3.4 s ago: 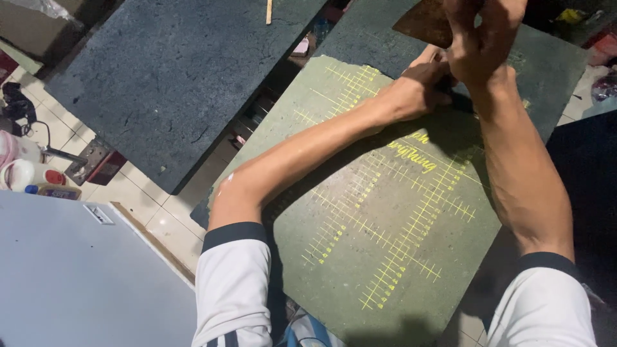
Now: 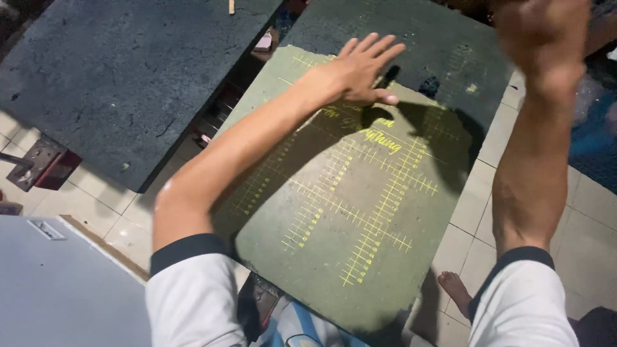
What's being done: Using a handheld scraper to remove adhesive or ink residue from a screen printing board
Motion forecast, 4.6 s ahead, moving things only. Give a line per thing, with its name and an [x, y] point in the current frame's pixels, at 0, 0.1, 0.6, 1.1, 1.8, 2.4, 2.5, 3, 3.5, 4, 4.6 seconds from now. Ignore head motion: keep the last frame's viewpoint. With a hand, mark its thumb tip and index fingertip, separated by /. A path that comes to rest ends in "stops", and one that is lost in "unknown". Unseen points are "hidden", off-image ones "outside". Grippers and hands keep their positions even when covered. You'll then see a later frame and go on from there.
paint-stained scraper with white handle: hidden [478, 17] [403, 138] [363, 121] [361, 116] [360, 112] [358, 110] [358, 112] [355, 110] [353, 104] [343, 106]
left hand: [398, 105]/[404, 44] [387, 110]/[390, 53] [379, 101]/[377, 60] [349, 102]/[355, 77] [352, 89]/[353, 87] [357, 85]/[354, 85] [357, 83]/[353, 85] [356, 85]/[359, 77] [355, 83]/[353, 79] [352, 80]/[350, 81] [340, 82]/[340, 84]

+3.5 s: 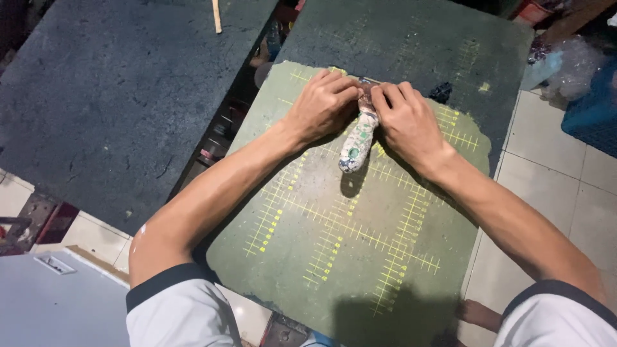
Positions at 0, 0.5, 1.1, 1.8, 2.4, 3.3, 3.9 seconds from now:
paint-stained scraper with white handle: [362, 127] [360, 121] [349, 124] [348, 118] [350, 116] [346, 112] [337, 116]
left hand: [360, 100]/[358, 96] [357, 96]/[354, 98] [343, 98]/[343, 99] [342, 91]/[342, 93] [346, 92]/[346, 94] [341, 91]/[343, 92] [334, 85]/[334, 87]
right hand: [387, 102]/[377, 90] [379, 101]/[377, 88] [372, 104]/[367, 90] [369, 98]/[362, 86] [373, 99]/[367, 88] [369, 98]/[363, 87] [363, 96]/[359, 86]

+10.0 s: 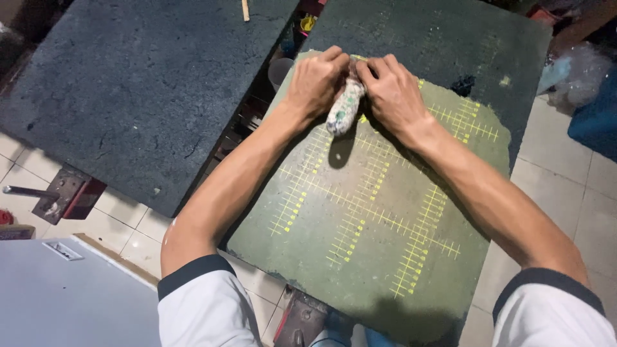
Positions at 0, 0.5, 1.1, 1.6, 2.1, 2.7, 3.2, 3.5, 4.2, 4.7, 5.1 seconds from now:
paint-stained scraper with white handle: [350, 97] [348, 97] [352, 98] [352, 100] [353, 100] [354, 104] [356, 98] [354, 101] [348, 93] [359, 89] [401, 85]
left hand: [346, 66]/[340, 73] [347, 66]/[339, 73] [338, 74]/[333, 71] [335, 74]/[329, 73] [332, 64]/[307, 28] [331, 64]/[305, 39] [331, 65]/[305, 39] [331, 65]/[305, 37] [331, 65]/[304, 35] [329, 62]/[307, 30] [334, 59]/[332, 46]
right hand: [374, 78]/[363, 65] [375, 77]/[363, 64] [364, 79]/[357, 62] [358, 80]/[350, 64] [350, 77]/[347, 63] [352, 77]/[347, 63] [356, 75]/[352, 63] [352, 76]/[353, 65] [352, 73]/[352, 60] [358, 73]/[354, 55] [383, 60]/[375, 52]

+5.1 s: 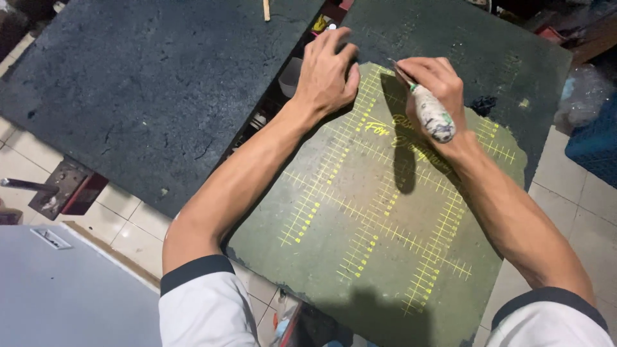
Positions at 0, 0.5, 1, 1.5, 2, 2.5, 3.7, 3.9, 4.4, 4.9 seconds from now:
paint-stained scraper with white handle: [424, 101] [413, 111] [377, 116] [366, 112] [366, 110] [364, 107] [366, 106] [366, 109] stops
left hand: [355, 68]/[353, 54] [365, 74]/[365, 59] [331, 58]/[327, 37] [332, 60]/[325, 58] [334, 62]/[325, 56] [333, 59]/[325, 53] [333, 60]/[323, 47] stops
right hand: [408, 74]/[400, 65] [405, 100]/[399, 81] [376, 92]/[370, 72] [373, 81]/[370, 72] [366, 80]/[367, 73] [367, 80]/[372, 74] [368, 87]/[370, 72] [367, 81]/[369, 72] [364, 80]/[365, 68] [364, 82]/[360, 70]

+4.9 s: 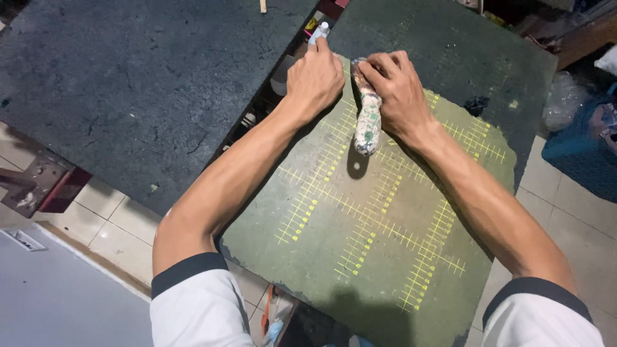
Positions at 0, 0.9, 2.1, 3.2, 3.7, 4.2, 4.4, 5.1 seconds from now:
paint-stained scraper with white handle: [368, 108] [367, 107] [362, 102] [360, 100] [363, 95] [365, 95] [366, 101] [363, 101]

